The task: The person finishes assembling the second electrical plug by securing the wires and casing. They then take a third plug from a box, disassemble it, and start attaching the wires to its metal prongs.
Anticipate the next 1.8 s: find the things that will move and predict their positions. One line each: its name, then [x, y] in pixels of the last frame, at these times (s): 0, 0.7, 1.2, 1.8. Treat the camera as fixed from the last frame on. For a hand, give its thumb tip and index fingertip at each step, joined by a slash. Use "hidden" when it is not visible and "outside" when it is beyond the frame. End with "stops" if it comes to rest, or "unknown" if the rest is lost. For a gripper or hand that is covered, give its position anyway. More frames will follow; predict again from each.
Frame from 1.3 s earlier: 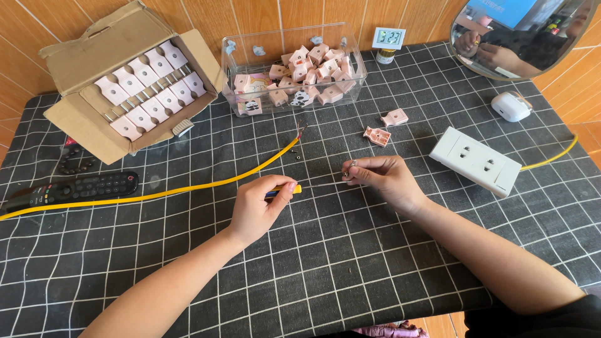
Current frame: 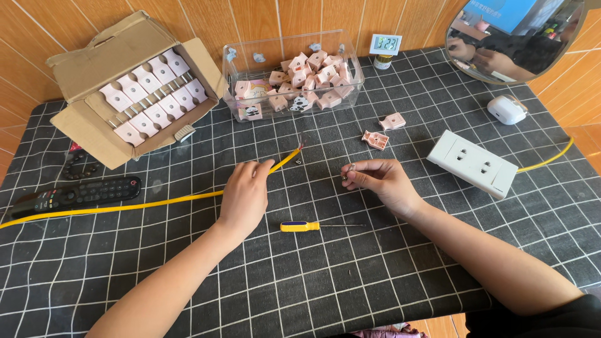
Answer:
yellow cable with stripped wire ends: [167, 202] [174, 215] [180, 218] [181, 219]
left hand: [259, 180]/[270, 164] [296, 197]/[301, 188] [305, 208]/[312, 203] [305, 210]/[313, 204]

